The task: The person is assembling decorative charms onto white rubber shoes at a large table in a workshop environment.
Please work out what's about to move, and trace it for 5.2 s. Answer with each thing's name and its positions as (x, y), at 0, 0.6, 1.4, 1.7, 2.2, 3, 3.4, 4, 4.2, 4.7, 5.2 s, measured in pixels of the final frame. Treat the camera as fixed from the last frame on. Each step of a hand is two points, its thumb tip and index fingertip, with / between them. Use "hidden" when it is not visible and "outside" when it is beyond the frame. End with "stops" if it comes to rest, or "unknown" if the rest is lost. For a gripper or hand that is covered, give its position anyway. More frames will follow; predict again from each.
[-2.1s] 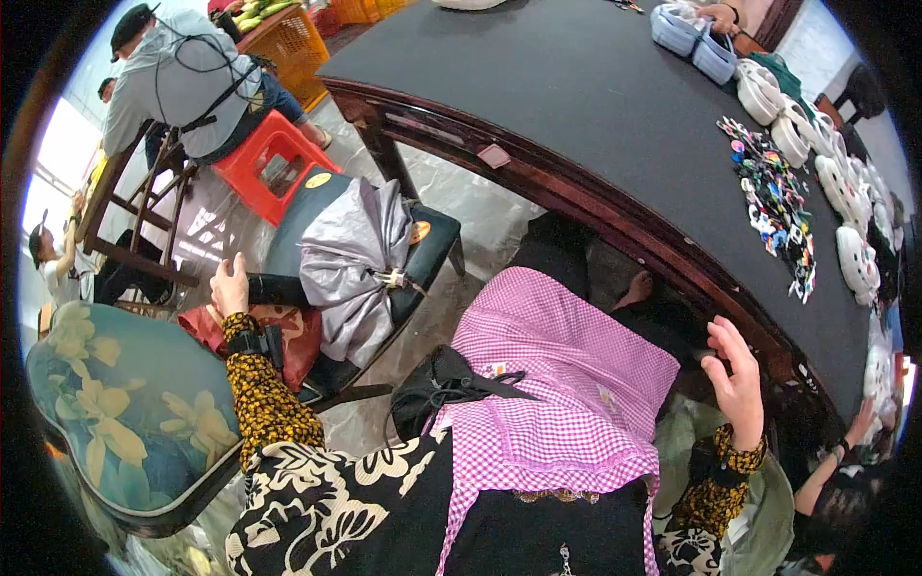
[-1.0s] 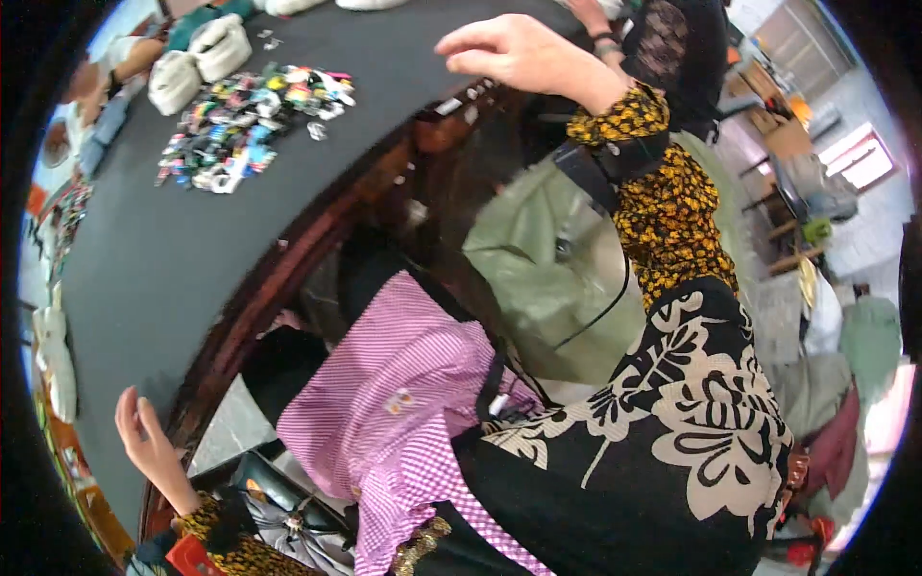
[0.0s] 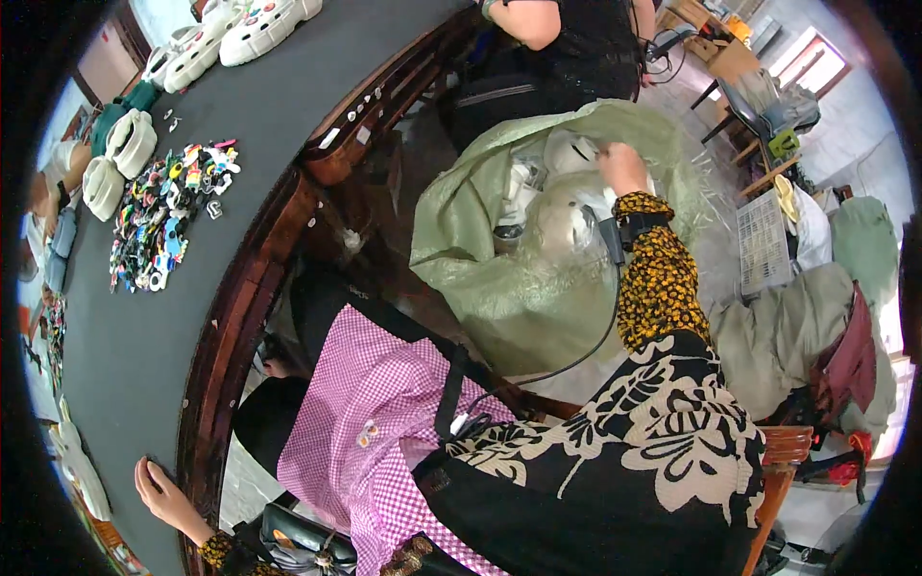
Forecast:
clear plastic shoe bag: hidden (616, 217) (582, 207) (585, 194) (537, 95) (72, 251) hidden (123, 443) (123, 440) (143, 400) (148, 400)
white clog with yellow charms: hidden hidden hidden hidden (524, 124) (116, 206) hidden hidden hidden hidden hidden
white clog with pink flower charm: hidden hidden hidden hidden (470, 137) (166, 295) (63, 438) (130, 456) (130, 456) (130, 456) (126, 439)
left hand: (146, 465)/(138, 459) (145, 469)/(137, 463) (157, 467)/(150, 462) (161, 464)/(153, 461) (152, 458)/(140, 453) (181, 527)/(158, 405) (102, 464)/(82, 425) (146, 522)/(140, 504) (112, 493)/(107, 482) (107, 464)/(102, 466) (117, 462)/(120, 459)
right hand: (605, 153)/(606, 152) (618, 99)/(599, 105) (607, 148)/(611, 146) (615, 119)/(618, 119) (605, 7)/(595, 15) unknown

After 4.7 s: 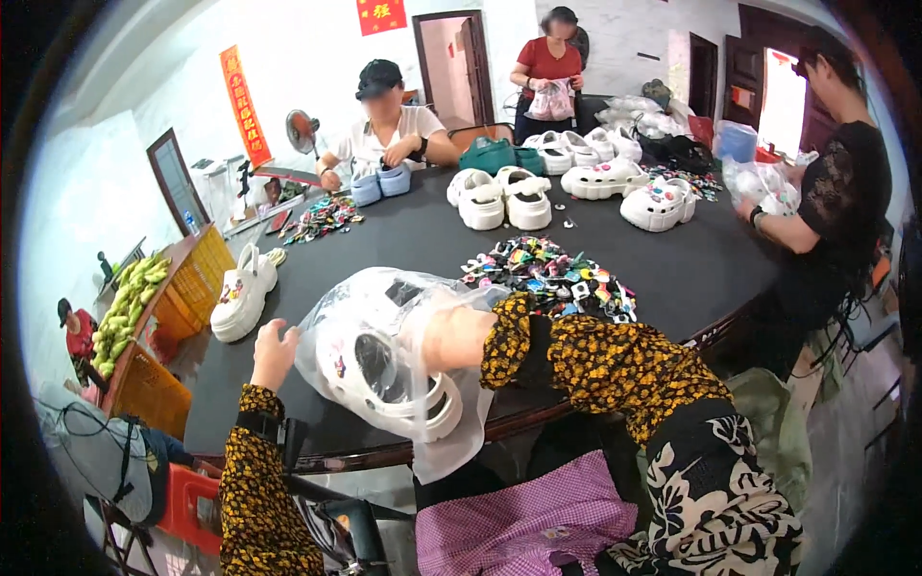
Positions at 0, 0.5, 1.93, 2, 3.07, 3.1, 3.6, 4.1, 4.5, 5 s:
clear plastic shoe bag: (403, 360) (408, 364) (347, 357) (320, 361) (398, 393) (397, 395) (341, 337) (321, 367) stops
white clog with yellow charms: (396, 300) (406, 300) (420, 342) (408, 347) (467, 328) (465, 326) (531, 328) (506, 242) (468, 263) (493, 320)
white clog with pink flower charm: (382, 374) (391, 365) (462, 418) (458, 422) (525, 415) (526, 413) (567, 411) (526, 341) (456, 349) (421, 377)
left hand: (291, 331)/(280, 323) (303, 344)/(305, 346) (332, 336)/(342, 316) (321, 339)/(327, 335) (361, 338)/(369, 331) (362, 337)/(369, 334) (256, 309)/(257, 303) (339, 314)/(332, 276) (377, 398)/(370, 374) (400, 376)/(382, 346)
right hand: (422, 363)/(417, 351) (428, 355)/(416, 342) (476, 370)/(461, 359) (475, 374)/(461, 362) (553, 370)/(530, 353) (556, 368)/(532, 351) (614, 365)/(595, 354) (596, 309)/(578, 283) (513, 309)/(491, 289) (437, 363)/(416, 340)

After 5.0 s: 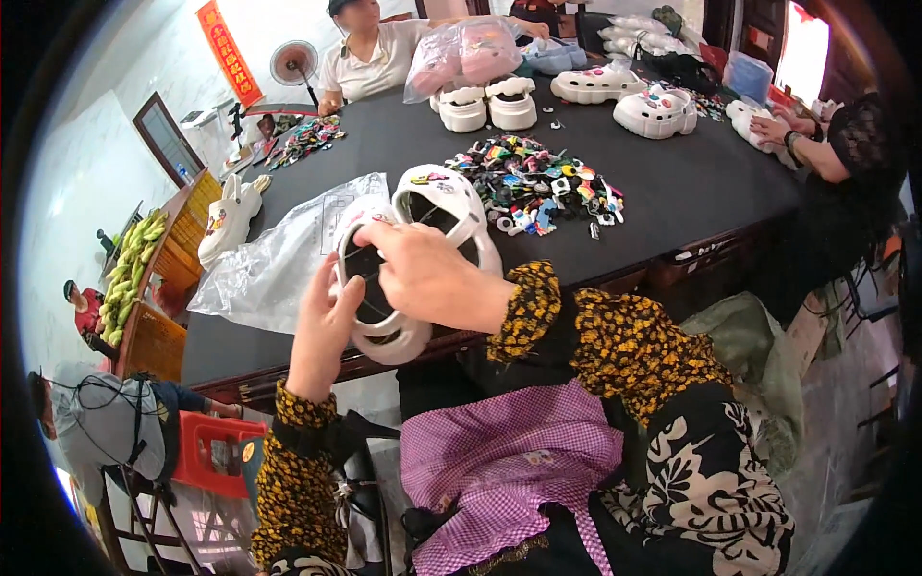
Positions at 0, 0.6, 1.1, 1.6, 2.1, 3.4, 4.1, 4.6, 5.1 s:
white clog with yellow charms: (447, 213) (447, 213) (415, 244) (389, 261) stops
white clog with pink flower charm: (377, 281) (318, 228) stops
small black and white charm: (594, 230) (594, 230) (594, 230) (594, 230) (594, 230) (594, 230) (594, 230) (588, 231) (585, 211)
left hand: (356, 281)/(342, 253) (339, 255)/(339, 229) (417, 290)/(399, 284) (321, 322)/(338, 290) (364, 221)/(371, 234) (365, 226)/(362, 223) (376, 227)/(374, 223) (369, 226)/(372, 225) (368, 229)/(374, 230)
right hand: (388, 262)/(365, 239) (435, 203)/(417, 180) (526, 203)/(514, 200) (537, 215)/(524, 209) (519, 211)/(508, 206) (543, 229)/(545, 221) (588, 177)/(581, 171) (597, 223)/(595, 215) (591, 212)/(589, 206)

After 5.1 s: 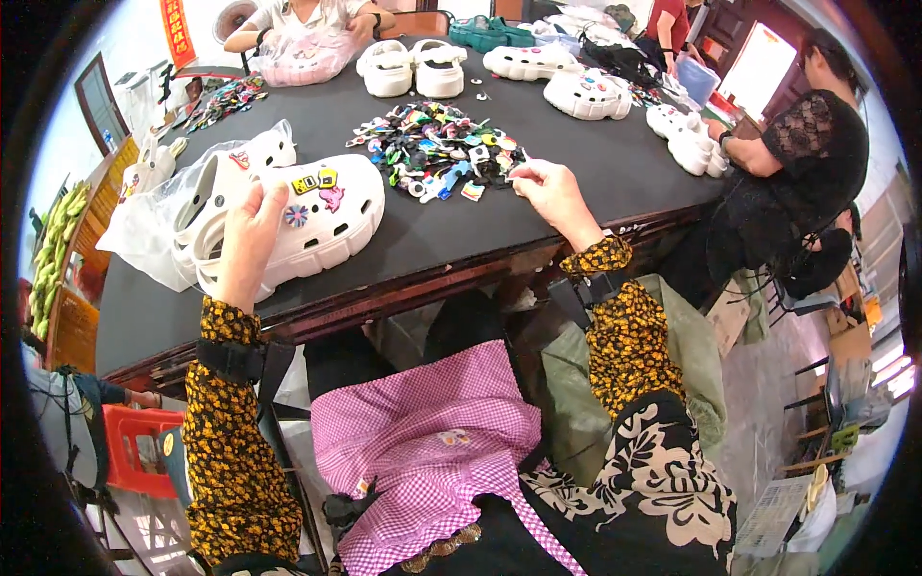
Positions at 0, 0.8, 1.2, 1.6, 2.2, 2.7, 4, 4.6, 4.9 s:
white clog with yellow charms: (303, 220) (280, 240) (265, 242) (262, 242) (262, 241) (267, 247) (278, 230) (279, 234) (286, 236)
white clog with pink flower charm: (230, 179) (230, 179) (230, 179) (230, 179) (230, 179) (230, 179) (230, 179) (240, 185) (255, 161)
small black and white charm: (510, 179) (313, 188) (313, 185) (335, 166) (335, 174) (333, 176) hidden hidden hidden
left hand: (277, 186)/(284, 188) (289, 223)/(296, 216) (293, 221)/(300, 216) (293, 218)/(300, 211) (295, 221)/(299, 211) (299, 224)/(305, 210) (224, 172)/(226, 163) (231, 170)/(227, 196) (221, 177)/(226, 180)
right hand: (515, 183)/(513, 177) (320, 196)/(317, 186) (328, 185)/(323, 179) (350, 162)/(344, 157) (351, 180)/(344, 170) (356, 198)/(342, 187) (377, 188)/(351, 164) (362, 189)/(358, 152) (349, 205)/(347, 167)

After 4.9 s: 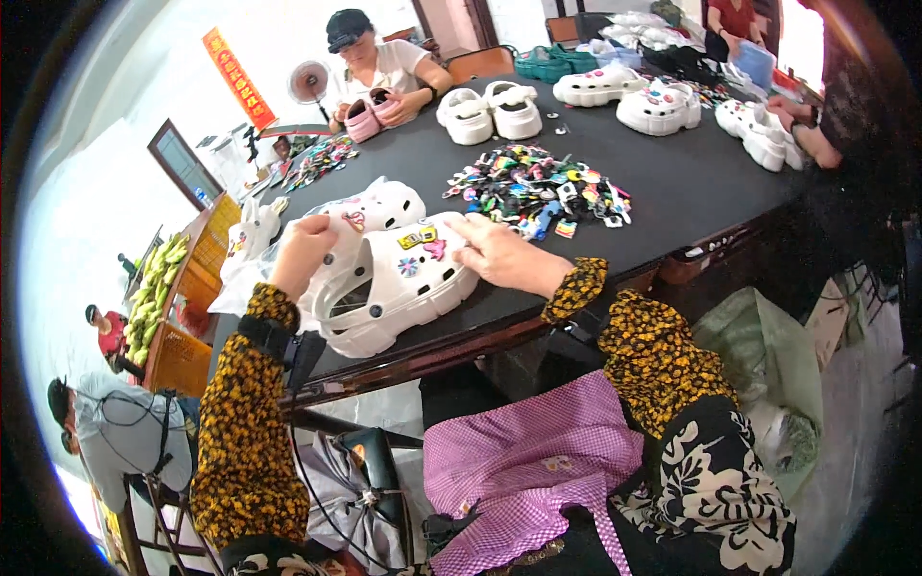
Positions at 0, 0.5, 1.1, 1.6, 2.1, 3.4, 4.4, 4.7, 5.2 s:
white clog with pink flower charm: (363, 219) (369, 202) (370, 203) (374, 203) (374, 202) (373, 206) (367, 209) (365, 205) (359, 212)
small red charm: hidden hidden hidden hidden hidden (604, 221) (559, 196) (408, 167) (396, 174)
left hand: (333, 234)/(338, 236) (384, 229)/(374, 241) (377, 230)/(369, 249) (380, 227)/(374, 239) (380, 228)/(373, 239) (382, 230)/(370, 247) (389, 230)/(376, 251) (384, 226)/(387, 240) (386, 228)/(386, 238)
right hand: (454, 253)/(448, 218) (463, 264)/(447, 232) (562, 173)/(554, 171) (603, 174)/(598, 170) (593, 215)/(593, 206) (607, 214)/(600, 213) (562, 197)/(560, 192) (421, 166)/(417, 160) (413, 173)/(401, 170)

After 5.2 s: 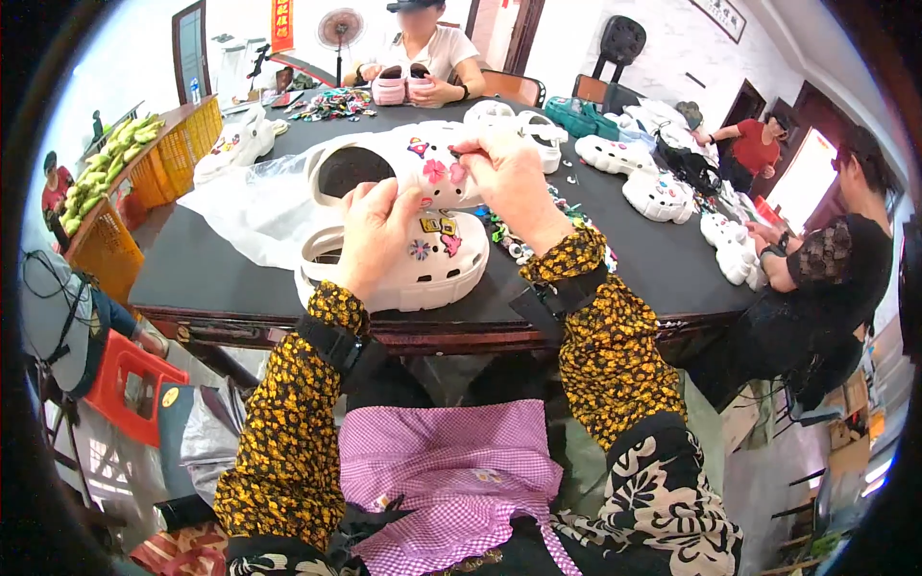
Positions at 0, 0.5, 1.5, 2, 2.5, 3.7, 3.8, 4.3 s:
small red charm: (454, 151) (451, 145) (447, 149) (446, 152) (448, 163) (436, 159) (442, 152) (425, 144)
left hand: (418, 196)/(409, 206) (420, 194)/(410, 205) (419, 193)/(411, 201) (422, 194)/(410, 206) (425, 196)/(410, 210) (415, 199)/(411, 204) (411, 193)/(411, 184) (389, 187)/(392, 177)
right hand: (472, 158)/(460, 149) (469, 150)/(456, 143) (464, 163)/(452, 155) (476, 173)/(453, 161) (474, 194)/(462, 192) (461, 187)/(444, 183) (477, 189)/(457, 178) (504, 215)/(493, 207)

